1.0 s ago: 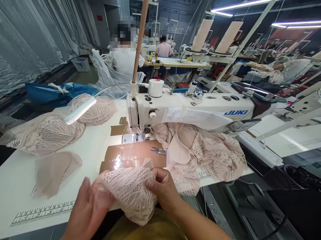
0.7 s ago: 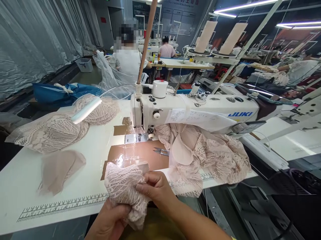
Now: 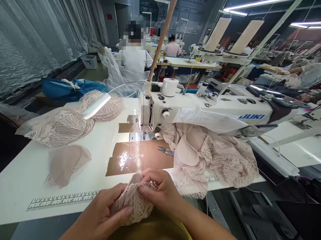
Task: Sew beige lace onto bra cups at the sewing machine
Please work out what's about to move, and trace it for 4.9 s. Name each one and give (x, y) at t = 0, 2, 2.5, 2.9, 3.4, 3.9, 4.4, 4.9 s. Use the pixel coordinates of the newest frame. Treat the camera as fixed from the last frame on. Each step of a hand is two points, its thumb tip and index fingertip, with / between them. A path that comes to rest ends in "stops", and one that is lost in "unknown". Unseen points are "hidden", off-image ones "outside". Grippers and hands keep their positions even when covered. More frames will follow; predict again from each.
beige lace-covered bra cup: (133, 202) hidden (133, 150) (131, 140) (130, 138) (125, 138) (100, 158) (100, 158)
plain beige bra cup with mesh: (68, 164) (68, 164) (68, 164) (68, 164) (68, 164) (68, 164) (71, 161) (55, 217)
right hand: (139, 188)/(142, 192) (154, 145)/(148, 148) (149, 149)/(146, 150) (151, 146)/(144, 141) (151, 148)/(144, 143) (150, 146)/(143, 141) (149, 147)/(143, 144) outside/(82, 224)

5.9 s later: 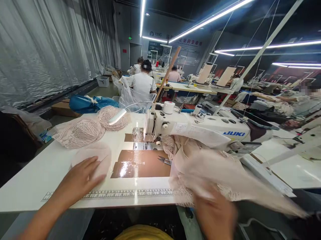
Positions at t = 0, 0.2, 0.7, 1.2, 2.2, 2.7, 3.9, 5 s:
beige lace-covered bra cup: (121, 195) (126, 214) (133, 203) (136, 217) (132, 201) (131, 196) (131, 199) (136, 195)
plain beige bra cup with mesh: (93, 161) (86, 165) stops
left hand: (107, 178)/(107, 164) (122, 218)/(128, 206) (113, 214)/(133, 195) (125, 214)/(132, 195) unknown

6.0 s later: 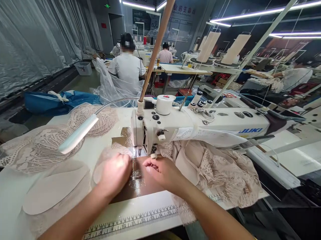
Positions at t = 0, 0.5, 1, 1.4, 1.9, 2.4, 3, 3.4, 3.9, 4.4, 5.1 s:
beige lace-covered bra cup: (108, 163) (120, 163) (120, 160) (122, 159) (118, 155) (123, 197) (123, 194) (127, 194) (126, 187) (121, 179) (117, 177)
left hand: (124, 162)/(123, 169) (141, 171)/(140, 179) (138, 160)/(137, 165) (135, 159)/(134, 165) (129, 157)/(131, 149) (126, 169)/(131, 158) (113, 153)/(108, 155) (138, 174)/(143, 168) (135, 166)/(141, 158) (131, 171)/(139, 163) (131, 175)/(132, 179)
right hand: (149, 167)/(144, 171) (145, 169)/(142, 169) (145, 163)/(140, 159) (146, 163)/(140, 158) (150, 166)/(140, 161) (150, 175)/(141, 176) (152, 175)/(145, 178) (150, 172)/(144, 171) (148, 169)/(144, 167) (149, 168)/(144, 167) (153, 188)/(145, 185)

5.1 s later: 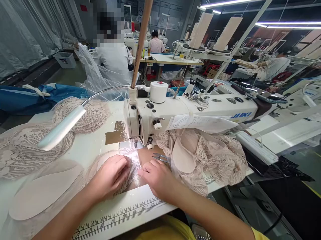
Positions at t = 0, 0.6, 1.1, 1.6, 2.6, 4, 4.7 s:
beige lace-covered bra cup: (114, 171) (114, 167) (114, 168) (114, 167) (111, 151) (120, 172) (120, 167)
left hand: (128, 168)/(130, 171) (131, 174)/(139, 171) (129, 171)/(139, 162) (126, 170)/(136, 160) (129, 157)/(137, 153) (128, 161)/(133, 159) (126, 160)/(136, 153)
right hand: (151, 178)/(143, 176) (152, 177)/(144, 176) (152, 174)/(145, 174) (150, 173)/(146, 174) (144, 158)/(138, 156) (147, 153)/(140, 151) (144, 158)/(137, 153)

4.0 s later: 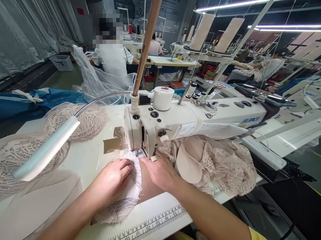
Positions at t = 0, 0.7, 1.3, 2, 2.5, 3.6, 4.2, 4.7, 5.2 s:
beige lace-covered bra cup: (120, 187) (119, 180) (117, 171) (116, 165) (116, 163) (117, 158) (116, 159) stops
left hand: (129, 173)/(134, 170) (127, 171)/(137, 162) (129, 167)/(138, 163) (130, 166)/(138, 161) (132, 169)/(136, 162) (128, 176)/(126, 176) (126, 179)/(123, 183) (125, 176)/(122, 182) (129, 166)/(126, 170)
right hand: (149, 163)/(142, 160) (146, 168)/(138, 162) (145, 167)/(138, 162) (147, 167)/(138, 163) (147, 164)/(139, 160) (146, 167)/(140, 166) (145, 179)/(135, 178) (145, 178)/(135, 177) (143, 182)/(137, 181)

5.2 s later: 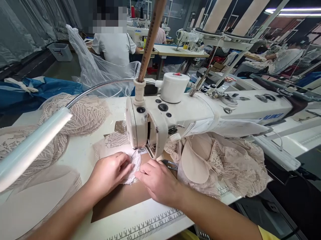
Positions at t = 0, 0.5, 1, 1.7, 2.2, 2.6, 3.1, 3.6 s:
beige lace-covered bra cup: (116, 157) (117, 156) (117, 155) (115, 155) (114, 155) (114, 155) (111, 154) (111, 152)
left hand: (132, 163)/(127, 167) (133, 162)/(126, 169) (132, 161)/(128, 168) (137, 165)/(138, 166) (137, 166)/(140, 162) (137, 166)/(140, 162) (135, 160)/(129, 163) (134, 168)/(140, 164)
right hand: (146, 180)/(139, 179) (147, 181)/(140, 179) (147, 181)/(142, 180) (147, 181)/(142, 180) (147, 175)/(140, 174) (148, 173)/(142, 173) (151, 163)/(142, 159) (149, 167)/(141, 164)

